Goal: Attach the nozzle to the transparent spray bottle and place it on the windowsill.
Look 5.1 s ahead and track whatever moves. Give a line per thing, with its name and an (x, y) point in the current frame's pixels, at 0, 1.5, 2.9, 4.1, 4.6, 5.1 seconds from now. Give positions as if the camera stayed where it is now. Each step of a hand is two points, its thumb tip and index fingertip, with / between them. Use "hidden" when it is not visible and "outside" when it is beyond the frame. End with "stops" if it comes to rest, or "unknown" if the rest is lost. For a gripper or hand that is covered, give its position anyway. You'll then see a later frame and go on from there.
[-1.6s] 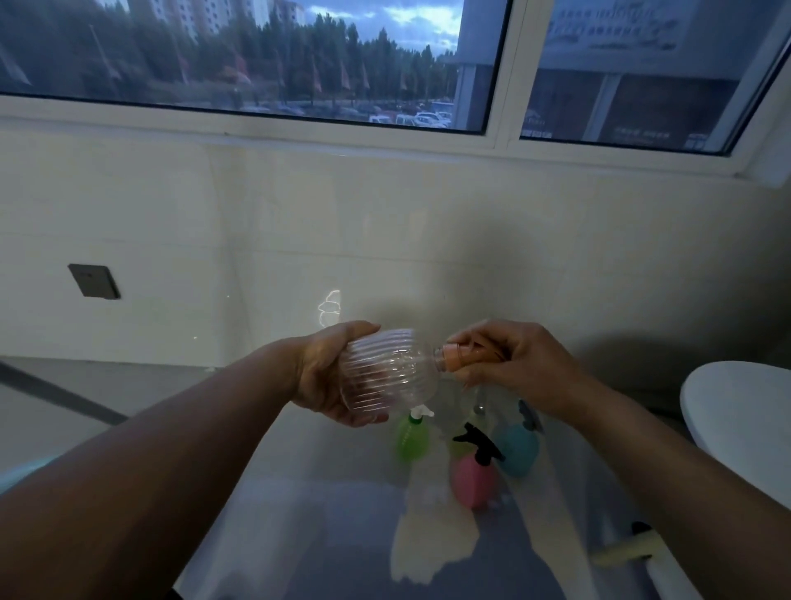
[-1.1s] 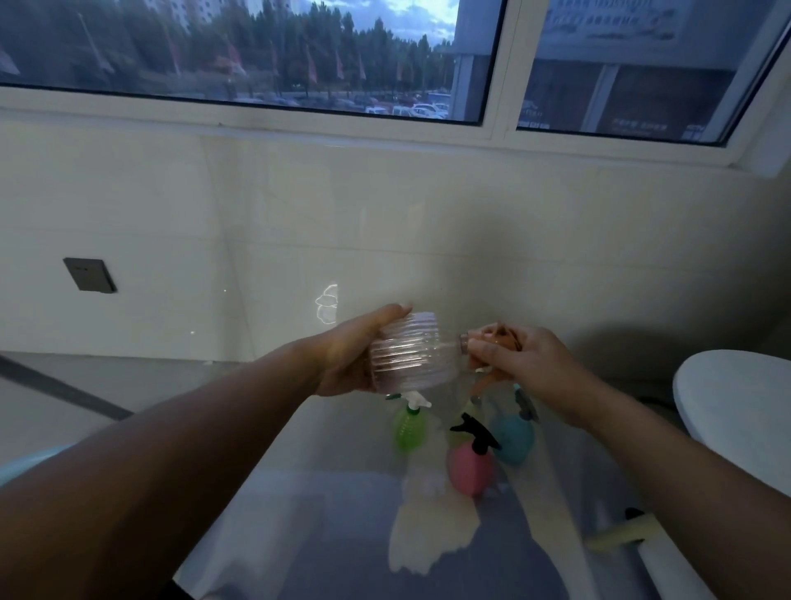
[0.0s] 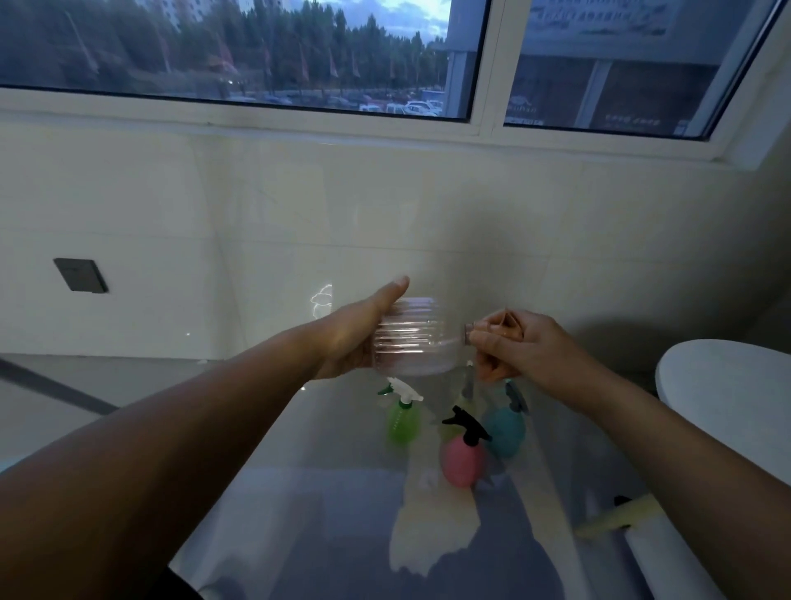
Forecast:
clear ribbed spray bottle: (418, 336) (439, 324) (433, 332) (384, 137) (351, 115) (347, 103)
orange spray nozzle: (494, 344) (510, 361) (504, 354) (377, 60) (343, 45) (337, 44)
left hand: (406, 282)/(426, 324) (433, 358)/(428, 255) (428, 384)/(427, 277) (401, 162)/(387, 140) (367, 122)/(342, 116) (363, 121)/(319, 99)
right hand: (474, 339)/(478, 338) (489, 315)/(491, 356) (478, 302)/(467, 335) (415, 138)/(436, 115) (399, 179)/(398, 169) (398, 263)/(395, 253)

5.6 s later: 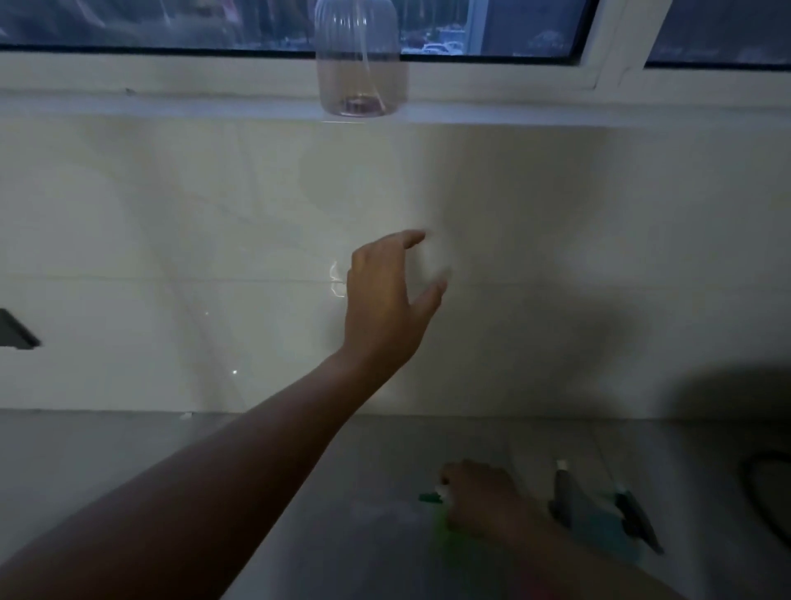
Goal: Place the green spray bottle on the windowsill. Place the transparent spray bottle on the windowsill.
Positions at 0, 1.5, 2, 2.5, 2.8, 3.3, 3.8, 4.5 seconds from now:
green ribbed spray bottle: (455, 525) outside (478, 67) (473, 46) (461, 64) stops
transparent yellowish spray bottle: (559, 513) (559, 513) (559, 513) (559, 513) (559, 513) (559, 513) (559, 513) (606, 339)
left hand: (444, 280)/(418, 236) (539, 36)/outside (467, 112)/(473, 64) (483, 109)/(487, 28) (554, 164)/(543, 81) (565, 422)/(577, 363) (558, 485)/(574, 479) (615, 229)/(615, 231)
right hand: (447, 513)/(446, 489) outside (444, 62)/(499, 29) (492, 22)/outside (554, 89)/(614, 44) (580, 386)/(583, 377) (605, 460)/(594, 444) (577, 349)/(614, 285)

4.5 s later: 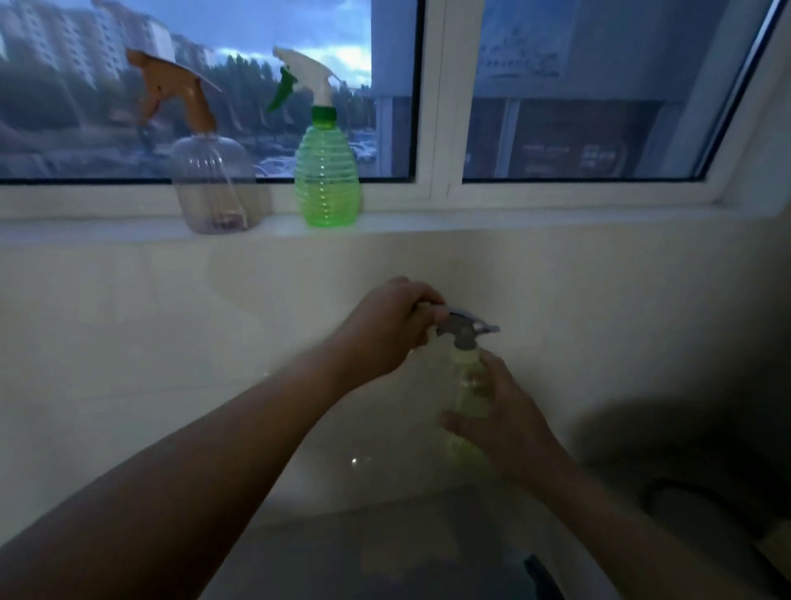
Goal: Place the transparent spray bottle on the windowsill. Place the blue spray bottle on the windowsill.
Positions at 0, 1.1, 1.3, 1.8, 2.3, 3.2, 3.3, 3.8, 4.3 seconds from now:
transparent yellowish spray bottle: (468, 398) (413, 152) (409, 141) (405, 160) stops
blue spray bottle: (529, 586) (529, 586) (529, 586) (529, 586) outside (503, 269) (500, 219) (497, 128) (482, 156)
left hand: (440, 306)/(444, 307) (379, 195)/(381, 150) (382, 211)/(387, 169) (466, 362)/(474, 323) (482, 451)/(494, 410) (527, 340)/(477, 276) (529, 291)/(482, 236) (489, 266)/(432, 208) (474, 260)/(432, 208)
right hand: (435, 414)/(460, 351) (386, 146)/(415, 89) (392, 126)/(458, 76) (476, 351)/(488, 327) (521, 557)/(536, 546) (491, 208)/(545, 161) (473, 223)/(543, 176) (465, 163)/(505, 134) (455, 182)/(497, 157)

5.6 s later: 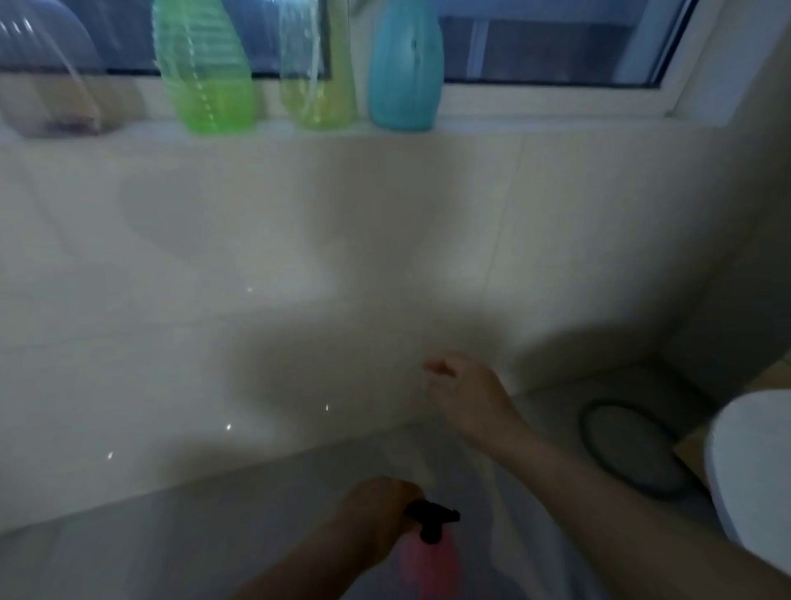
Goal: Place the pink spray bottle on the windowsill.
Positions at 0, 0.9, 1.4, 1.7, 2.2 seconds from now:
pink spray bottle: (431, 557) outside (496, 43) stops
left hand: (418, 519)/(419, 508) outside (435, 137)/(450, 104) (432, 149)/(449, 120) (424, 82)/(446, 13)
right hand: (429, 386)/(426, 367) outside (473, 70)/(509, 24) (475, 74)/(510, 24) (494, 28)/outside

